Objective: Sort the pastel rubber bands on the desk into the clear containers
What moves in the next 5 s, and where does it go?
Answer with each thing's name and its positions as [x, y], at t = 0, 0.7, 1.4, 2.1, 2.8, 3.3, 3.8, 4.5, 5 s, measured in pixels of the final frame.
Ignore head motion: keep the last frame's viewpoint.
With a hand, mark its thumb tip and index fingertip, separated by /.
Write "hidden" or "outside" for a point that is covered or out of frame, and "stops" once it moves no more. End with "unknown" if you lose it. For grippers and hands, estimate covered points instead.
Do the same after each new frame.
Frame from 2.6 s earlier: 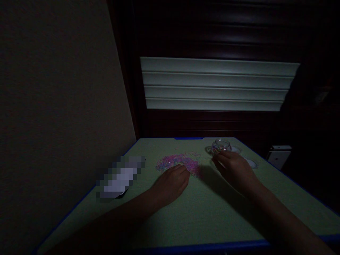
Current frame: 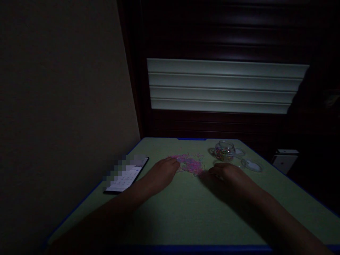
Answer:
pink rubber band: hidden hidden hidden [193, 176] [201, 175] [210, 166] [232, 157] hidden hidden
left hand: [178, 168]/[179, 171] [177, 171]/[178, 174] [175, 169]/[177, 172] [193, 179]/[192, 182] [196, 182]/[193, 186] stops
right hand: [210, 176]/[212, 181] [210, 176]/[213, 183] [210, 177]/[214, 184] [206, 178]/[205, 179] [207, 181]/[204, 185] [216, 166]/[212, 168] [238, 160]/[237, 163] [243, 161]/[240, 164] [242, 161]/[238, 162]

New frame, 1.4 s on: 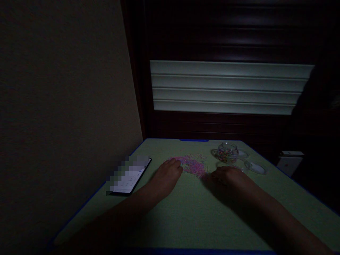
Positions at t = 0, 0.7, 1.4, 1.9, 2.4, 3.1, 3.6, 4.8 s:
pink rubber band: hidden [196, 177] [204, 177] [213, 167] [235, 160] hidden hidden hidden
left hand: [177, 171]/[180, 173] [195, 181]/[194, 184] [199, 184]/[196, 188] [197, 185]/[195, 188] [196, 185]/[194, 188] [196, 185]/[194, 188] [196, 185]/[195, 188] [181, 167]/[181, 170]
right hand: [213, 179]/[217, 187] [209, 181]/[207, 181] [210, 184]/[206, 187] [219, 169]/[215, 170] [242, 162]/[240, 165] [246, 163]/[244, 166] [246, 164]/[242, 165] [216, 177]/[214, 182]

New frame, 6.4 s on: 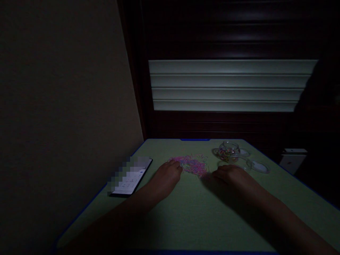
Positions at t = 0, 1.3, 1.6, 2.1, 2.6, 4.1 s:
pink rubber band: hidden [201, 177] [203, 177] [208, 174] hidden hidden
left hand: [180, 173]/[180, 176] [199, 186]/[197, 188] stops
right hand: [216, 179]/[217, 184] [210, 185]/[206, 187] [214, 184]/[209, 187] [216, 179]/[212, 182] unknown

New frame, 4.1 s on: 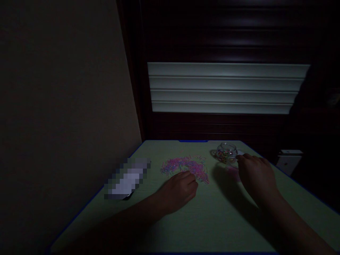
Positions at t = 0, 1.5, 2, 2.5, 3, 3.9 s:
left hand: [196, 189]/[193, 191] [177, 169]/[179, 171] [174, 171]/[175, 174] [172, 173]/[174, 175] [172, 176]/[174, 179] [173, 177]/[175, 180]
right hand: [244, 164]/[239, 163] [213, 182]/[214, 187] stops

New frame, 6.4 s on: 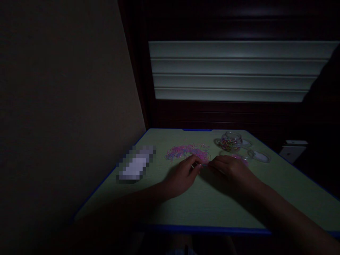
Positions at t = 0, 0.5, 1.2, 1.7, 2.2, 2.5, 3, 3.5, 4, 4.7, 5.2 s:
pink rubber band: [205, 164] [207, 164] [237, 148] hidden hidden hidden hidden hidden hidden hidden hidden
left hand: [201, 166]/[203, 167] [201, 167]/[203, 168] [200, 169]/[202, 170] [199, 169]/[202, 171] [200, 170]/[202, 172] [200, 170]/[202, 173] [200, 170]/[202, 173] [197, 167]/[200, 169] [183, 159]/[186, 162] [175, 159]/[173, 159] [168, 159]/[171, 160]
right hand: [213, 169]/[210, 171] [215, 168]/[211, 169] [244, 151]/[241, 151] [251, 149]/[250, 152] [253, 151]/[251, 154] [253, 151]/[251, 154] [249, 150]/[247, 153] [220, 164]/[220, 167] [215, 169]/[216, 174] stops

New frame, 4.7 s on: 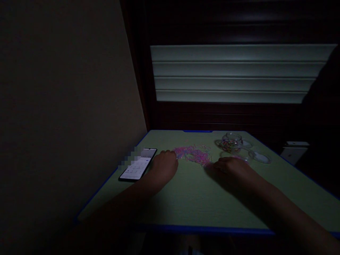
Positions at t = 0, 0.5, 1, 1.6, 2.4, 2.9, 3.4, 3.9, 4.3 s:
pink rubber band: hidden hidden hidden hidden [204, 165] [205, 165] [216, 156] [242, 147] hidden
left hand: [176, 160]/[174, 160] [169, 160]/[172, 161] [168, 159]/[172, 160] [184, 161]/[187, 161] [196, 169]/[201, 168] [198, 170]/[200, 170] [196, 169]/[198, 171] stops
right hand: [216, 169]/[216, 173] [214, 169]/[216, 173] [215, 169]/[215, 173] [216, 169]/[216, 173] [213, 170]/[208, 167] [214, 168]/[211, 170] [222, 159]/[219, 161] [249, 150]/[245, 151] [252, 152]/[249, 156]

